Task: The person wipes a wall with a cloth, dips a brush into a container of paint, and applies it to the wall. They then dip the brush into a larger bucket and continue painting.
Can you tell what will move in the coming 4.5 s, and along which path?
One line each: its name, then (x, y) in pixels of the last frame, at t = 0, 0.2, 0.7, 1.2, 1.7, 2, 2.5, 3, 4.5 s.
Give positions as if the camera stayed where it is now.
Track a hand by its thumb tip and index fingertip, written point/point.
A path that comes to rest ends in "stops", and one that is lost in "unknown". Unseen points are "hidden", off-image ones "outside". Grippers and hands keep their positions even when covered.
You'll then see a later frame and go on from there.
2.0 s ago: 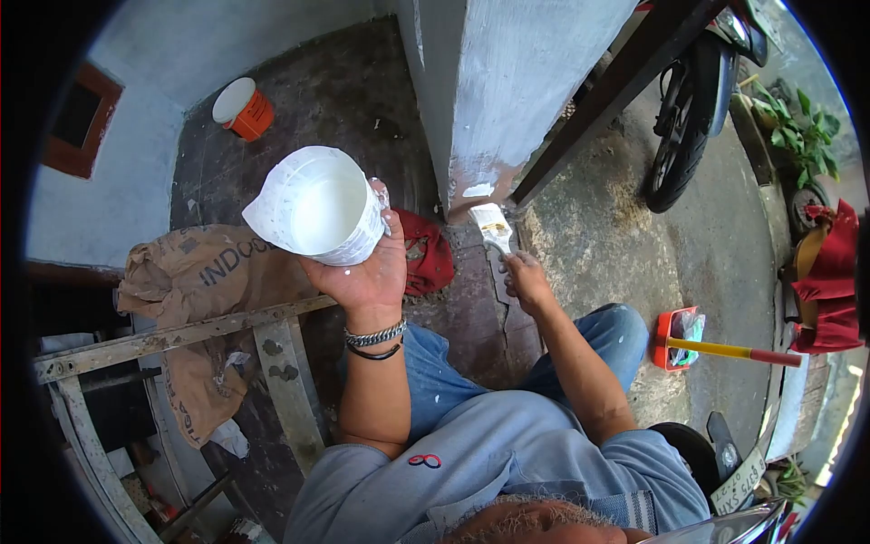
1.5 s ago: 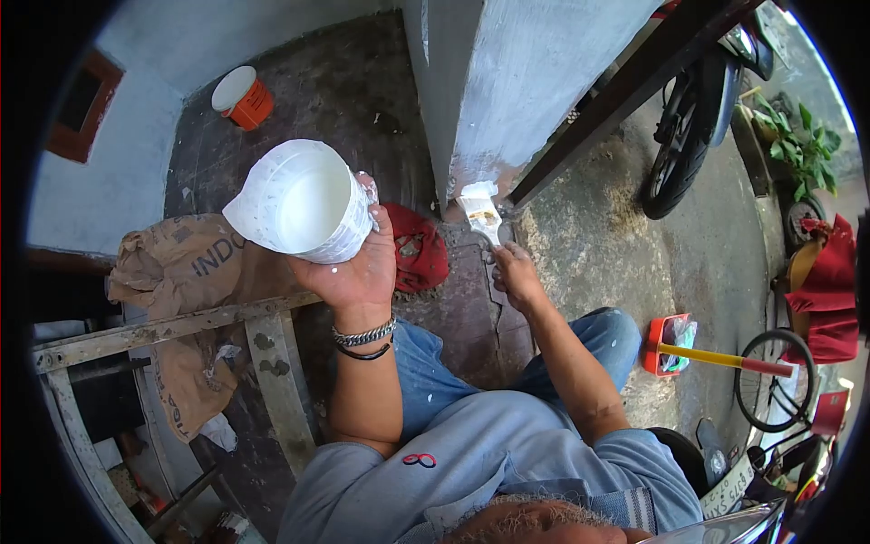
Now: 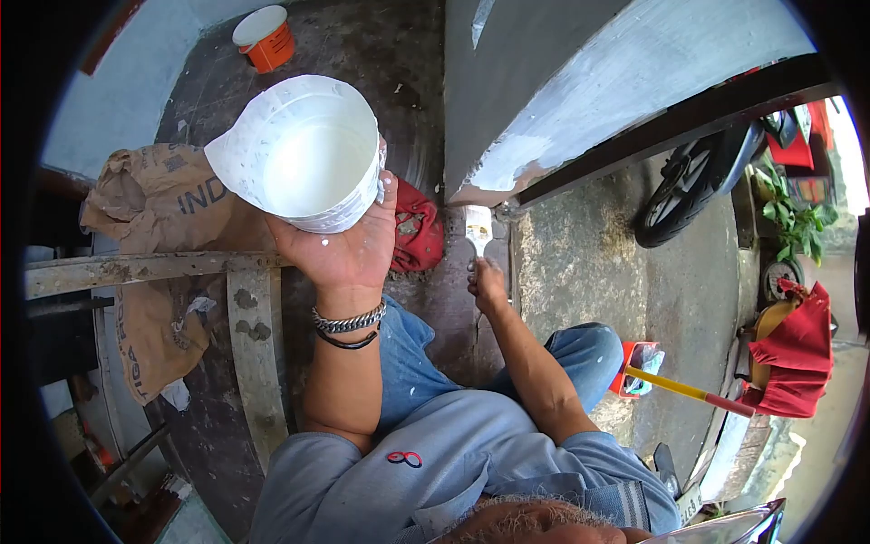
white plastic paint cup: (304, 154) (304, 152) (312, 150) (317, 148) (319, 147) (320, 148) (322, 150) (309, 150) (325, 141)
white paintbrush: (478, 235) (500, 219) (480, 214) (502, 214) (500, 202) (491, 195) (476, 214) (521, 218) (472, 217)
left hand: (258, 187)/(318, 121) (260, 184)/(319, 118) (268, 183)/(318, 126) (271, 180)/(319, 127) (277, 178)/(325, 127) (283, 179)/(331, 125) (273, 183)/(322, 129) (265, 185)/(314, 128) (287, 172)/(335, 120)
right hand: (477, 256)/(474, 258) (502, 236)/(498, 240) (488, 235)/(481, 239) (517, 246)/(521, 239) (515, 243)/(518, 237) (508, 242)/(511, 239) (485, 237)/(477, 240) (525, 260)/(517, 258) (475, 231)/(474, 236)

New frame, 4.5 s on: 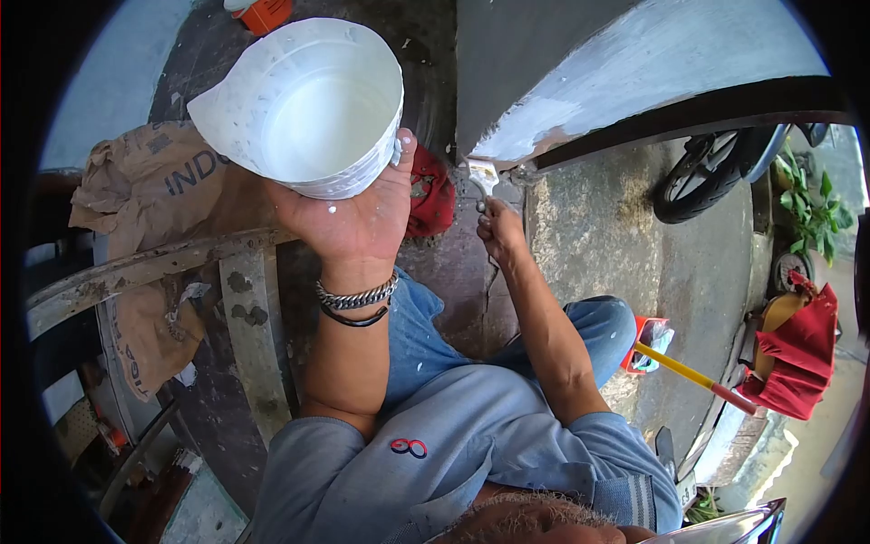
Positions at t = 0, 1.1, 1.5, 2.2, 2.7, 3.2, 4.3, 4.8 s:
white plastic paint cup: (307, 109) (272, 123) (270, 123) (288, 118) (283, 120) (270, 130) (290, 118) (293, 116)
white paintbrush: (485, 182) (489, 190) (470, 190) (481, 200) (510, 210) (498, 194) (500, 190) (486, 188)
left hand: (264, 149)/(319, 83) (244, 161)/(298, 85) (248, 161)/(299, 83) (246, 160)/(302, 86) (243, 166)/(306, 81) (243, 175)/(306, 87) (251, 164)/(308, 84) (256, 158)/(308, 85)
right hand: (488, 198)/(487, 203) (480, 206)/(478, 208) (466, 207)/(465, 210) (484, 219)/(483, 225) (504, 230)/(503, 235) (491, 212)/(490, 214) (495, 208)/(494, 209) (487, 211)/(486, 215)

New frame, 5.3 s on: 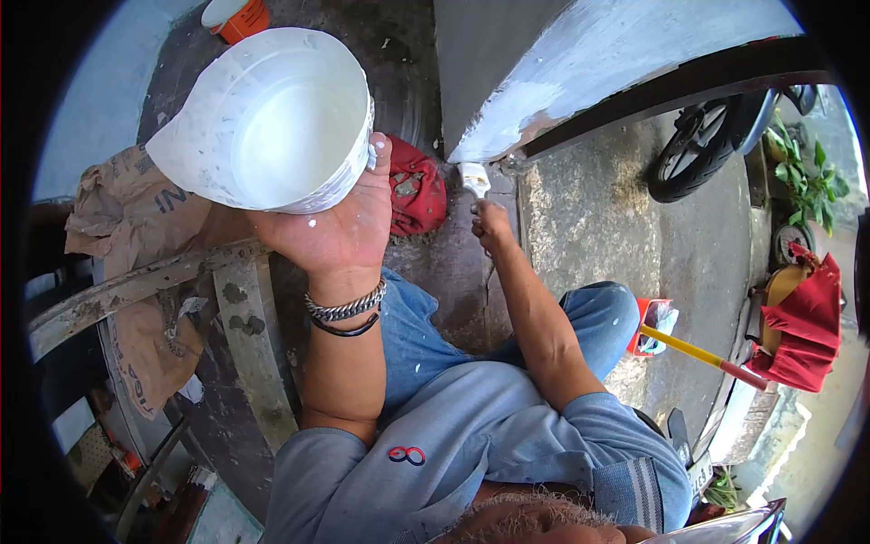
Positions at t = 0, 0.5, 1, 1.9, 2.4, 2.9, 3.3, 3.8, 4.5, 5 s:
white plastic paint cup: (270, 122) (294, 109) (293, 113) (288, 123) (283, 128) (272, 135) (287, 126) (320, 105) (313, 111) (321, 113)
white paintbrush: (476, 182) (542, 159) (534, 145) (589, 127) (500, 195) (493, 173) (502, 170) (559, 154) (549, 165) (519, 172)
left hand: (237, 167)/(281, 92) (252, 154)/(310, 77) (250, 160)/(311, 73) (254, 167)/(317, 76) (252, 164)/(318, 80) (245, 164)/(307, 80) (255, 154)/(322, 76) (289, 135)/(354, 65) (283, 142)/(344, 68) (289, 143)/(353, 71)
right hand: (477, 199)/(477, 205) (555, 188)/(550, 195) (526, 182)/(518, 184) (592, 193)/(571, 191) (503, 217)/(499, 224) (498, 193)/(491, 199) (508, 191)/(502, 199) (572, 190)/(566, 197) (539, 208)/(545, 202) (518, 219)/(529, 201)

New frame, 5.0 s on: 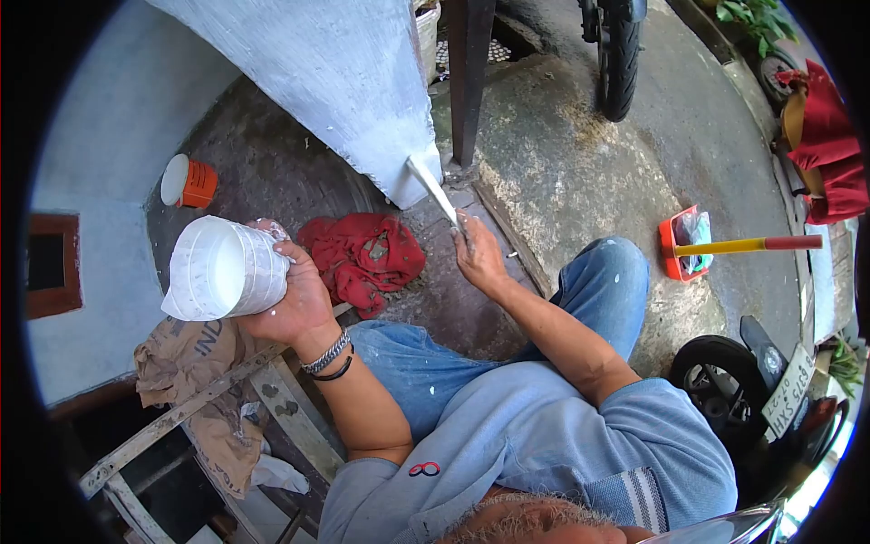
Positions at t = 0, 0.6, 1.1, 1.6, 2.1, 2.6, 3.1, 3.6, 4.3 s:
white plastic paint cup: (226, 269) (224, 271) (223, 274) (223, 274) (217, 289) (211, 300) (221, 281) (223, 277) (229, 257)
white paintbrush: (435, 192) (436, 179) (453, 177) (443, 127) (451, 209) (443, 200) (448, 207) (446, 208) (438, 168)
left hand: (221, 294)/(226, 236) (218, 296)/(224, 236) (218, 300)/(222, 240) (216, 301)/(222, 238) (211, 313)/(216, 251) (208, 321)/(208, 264) (214, 307)/(219, 247) (213, 304)/(223, 240) (218, 290)/(227, 228)
right hand: (457, 231)/(460, 209) (446, 226)/(451, 200) (464, 219)/(468, 195) (466, 185)/(464, 164) (457, 227)/(456, 229) (448, 212)/(451, 216) (456, 225)/(453, 229) (458, 225)/(455, 230) (462, 195)/(455, 194)

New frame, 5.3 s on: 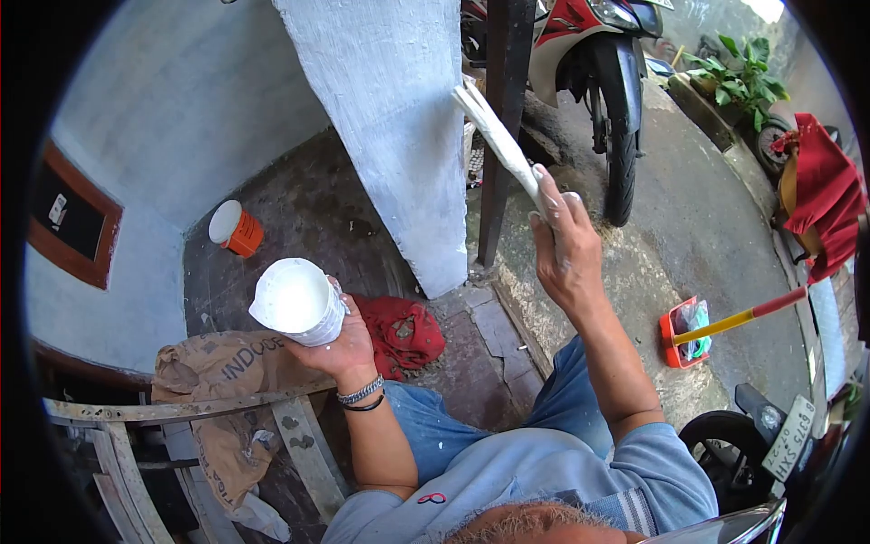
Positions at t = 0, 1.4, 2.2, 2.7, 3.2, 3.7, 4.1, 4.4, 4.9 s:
white plastic paint cup: (298, 302) (308, 292) (306, 306) (113, 281) hidden hidden hidden hidden hidden
white paintbrush: (500, 141) (485, 74) (504, 309) (524, 277) (484, 418) (204, 525) hidden hidden hidden
left hand: (281, 327)/(295, 280) (283, 317)/(297, 277) (284, 330)/(303, 283) (86, 314)/(112, 230) unknown
right hand: (539, 221)/(539, 173) (583, 139)/(562, 88) (543, 304)/(529, 293) (582, 274)/(582, 289) (542, 442)/(554, 444) (225, 542)/(292, 529) unknown

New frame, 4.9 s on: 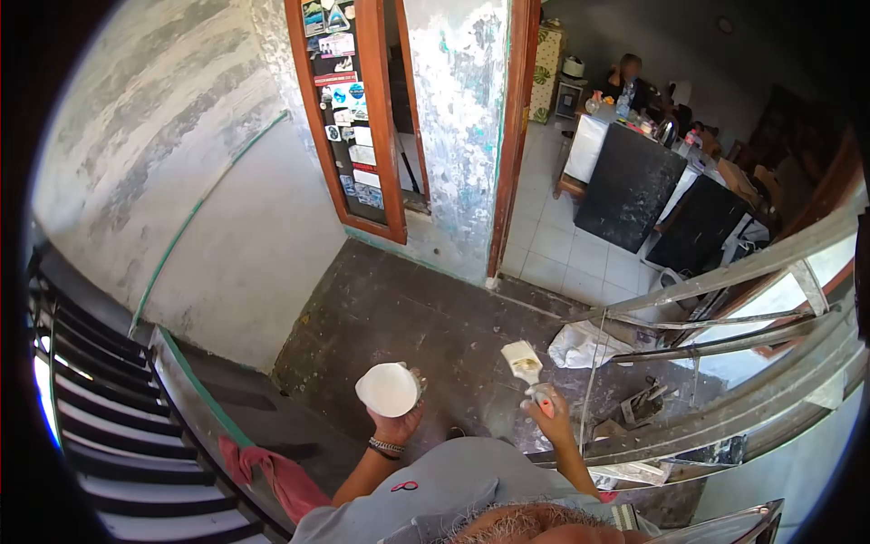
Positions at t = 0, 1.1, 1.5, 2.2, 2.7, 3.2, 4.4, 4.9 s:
white plastic paint cup: (389, 390) (391, 216) (390, 186) (432, 177) (450, 184) (486, 203) (558, 485) (631, 535)
white paintbrush: (526, 367) (522, 227) (520, 289) hidden hidden hidden outside outside
left hand: (371, 379)/(401, 365) (384, 212)/(403, 206) (386, 175)/(407, 179) (430, 169)/(452, 175) (451, 182)/(470, 186) (491, 200)/(508, 209) (573, 481)/(569, 503) (648, 519)/outside
right hand: (524, 406)/(531, 390) (522, 233)/(527, 236) (519, 290)/(529, 295) (529, 454)/(533, 459) (564, 442)/(576, 451) (518, 443)/(511, 448) outside outside

